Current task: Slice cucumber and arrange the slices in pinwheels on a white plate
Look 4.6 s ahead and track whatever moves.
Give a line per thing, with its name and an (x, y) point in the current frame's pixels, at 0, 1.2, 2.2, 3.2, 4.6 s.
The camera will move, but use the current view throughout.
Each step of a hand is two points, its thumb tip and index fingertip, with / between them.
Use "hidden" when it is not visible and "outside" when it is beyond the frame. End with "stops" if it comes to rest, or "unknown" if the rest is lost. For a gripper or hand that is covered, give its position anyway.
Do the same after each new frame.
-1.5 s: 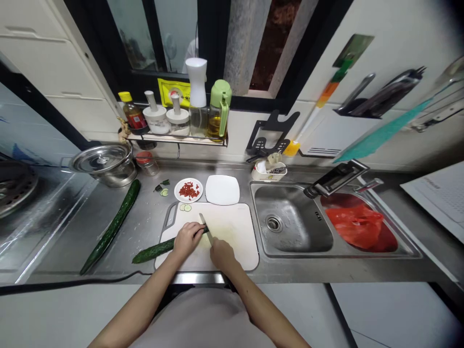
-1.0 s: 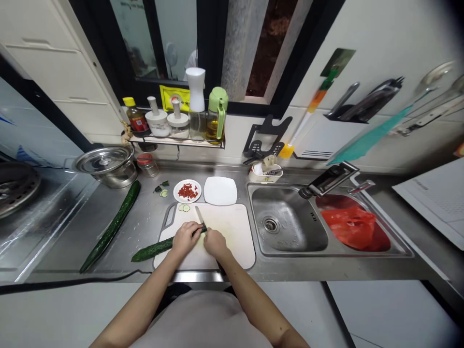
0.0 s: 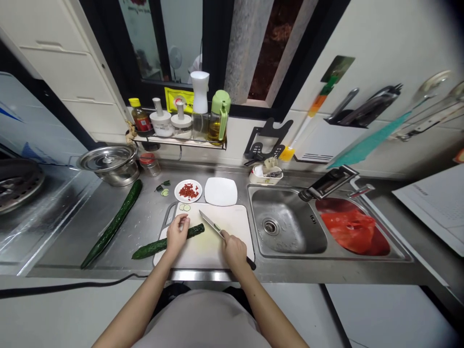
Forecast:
kitchen knife with black handle: (222, 235) (231, 239) (231, 238) (227, 236) (211, 237)
thin cucumber slice: (217, 227) (194, 213) (191, 207) stops
left hand: (188, 219)/(188, 215) (192, 213)/(192, 211) (188, 210)/(189, 208) (196, 223)/(197, 221) (197, 225)/(199, 221)
right hand: (226, 238)/(222, 232) (235, 246)/(232, 233) (234, 244)/(232, 234) (231, 239)/(229, 235) (214, 240)/(213, 238)

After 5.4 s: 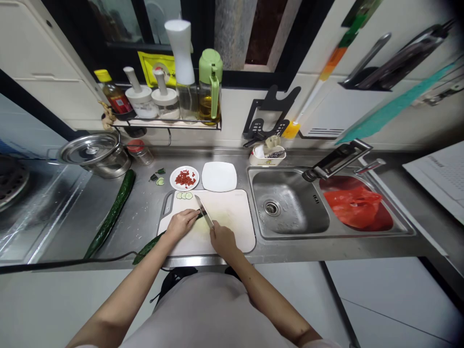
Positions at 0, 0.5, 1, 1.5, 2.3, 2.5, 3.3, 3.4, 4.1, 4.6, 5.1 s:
right hand: (213, 228)/(212, 225) (212, 230)/(211, 226) (215, 238)/(213, 234) (212, 233)/(209, 230) (213, 234)/(211, 230) (212, 231)/(209, 229) (211, 232)/(209, 229) (211, 232)/(208, 228) (215, 239)/(213, 236) (210, 231)/(208, 228) (211, 233)/(209, 228)

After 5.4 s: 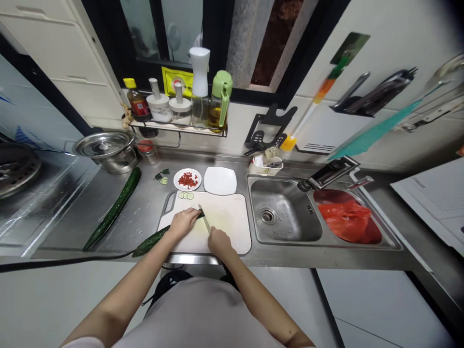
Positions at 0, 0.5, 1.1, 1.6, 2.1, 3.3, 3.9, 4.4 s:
kitchen knife with black handle: (210, 229) (221, 226) (228, 226) (231, 226) (232, 225) (214, 222) (209, 223) (208, 225)
thin cucumber slice: hidden (208, 214) (208, 216) (202, 202) (195, 195) stops
left hand: (198, 215)/(201, 213) (193, 207)/(195, 205) (206, 213)/(207, 212) (200, 201)/(200, 202) (192, 193)/(192, 194) (198, 214)/(201, 212) stops
right hand: (214, 236)/(211, 233) (226, 231)/(223, 225) (230, 228)/(226, 217) (235, 233)/(232, 220) (236, 232)/(233, 220) (218, 225)/(216, 224) (214, 228)/(212, 228) (212, 231)/(210, 230)

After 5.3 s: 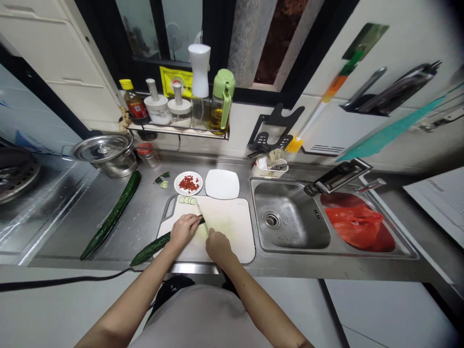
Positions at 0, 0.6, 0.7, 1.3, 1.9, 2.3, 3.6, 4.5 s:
kitchen knife with black handle: (207, 229) (211, 237) (209, 235) (210, 239) (210, 238) (209, 237) (213, 242) hidden
right hand: (212, 239)/(209, 236) (215, 246)/(213, 244) (214, 243)/(211, 241) (215, 247)/(213, 245) (215, 246)/(212, 245) (215, 245)/(211, 243) (218, 250)/(214, 247) unknown

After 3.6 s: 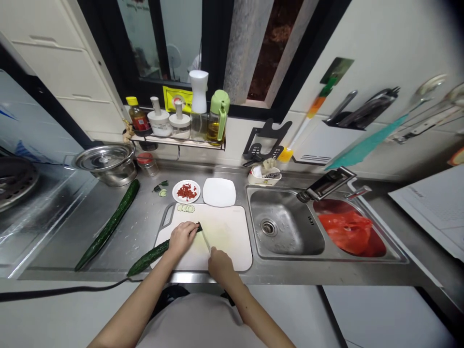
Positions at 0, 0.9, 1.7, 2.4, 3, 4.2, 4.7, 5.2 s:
kitchen knife with black handle: (210, 249) hidden (226, 238) (230, 243) (236, 243) (234, 244) (234, 243) (222, 238)
thin cucumber slice: hidden hidden (203, 224) (206, 228) (195, 211) stops
left hand: (196, 228)/(199, 227) (197, 228)/(199, 227) (197, 220)/(199, 217) (202, 226)/(205, 226) (192, 212)/(193, 210) (193, 212)/(191, 210) (188, 213)/(187, 212) (193, 227)/(195, 225)

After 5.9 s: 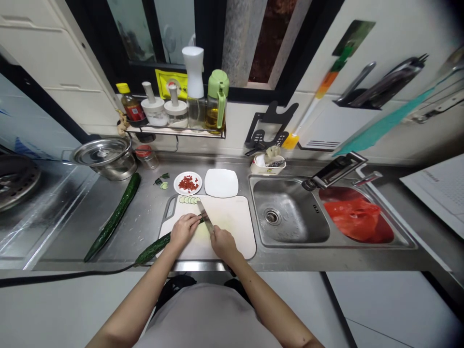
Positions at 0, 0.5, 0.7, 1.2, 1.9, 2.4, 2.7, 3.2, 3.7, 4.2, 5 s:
right hand: (214, 232)/(213, 233) (215, 238)/(213, 236) (217, 243)/(215, 241) (216, 239)/(213, 237) (217, 243)/(215, 241) (215, 239)/(212, 238) (216, 242)/(214, 241) (213, 239)/(211, 237) (215, 241)/(211, 240) (212, 237)/(209, 235) (216, 243)/(213, 240)

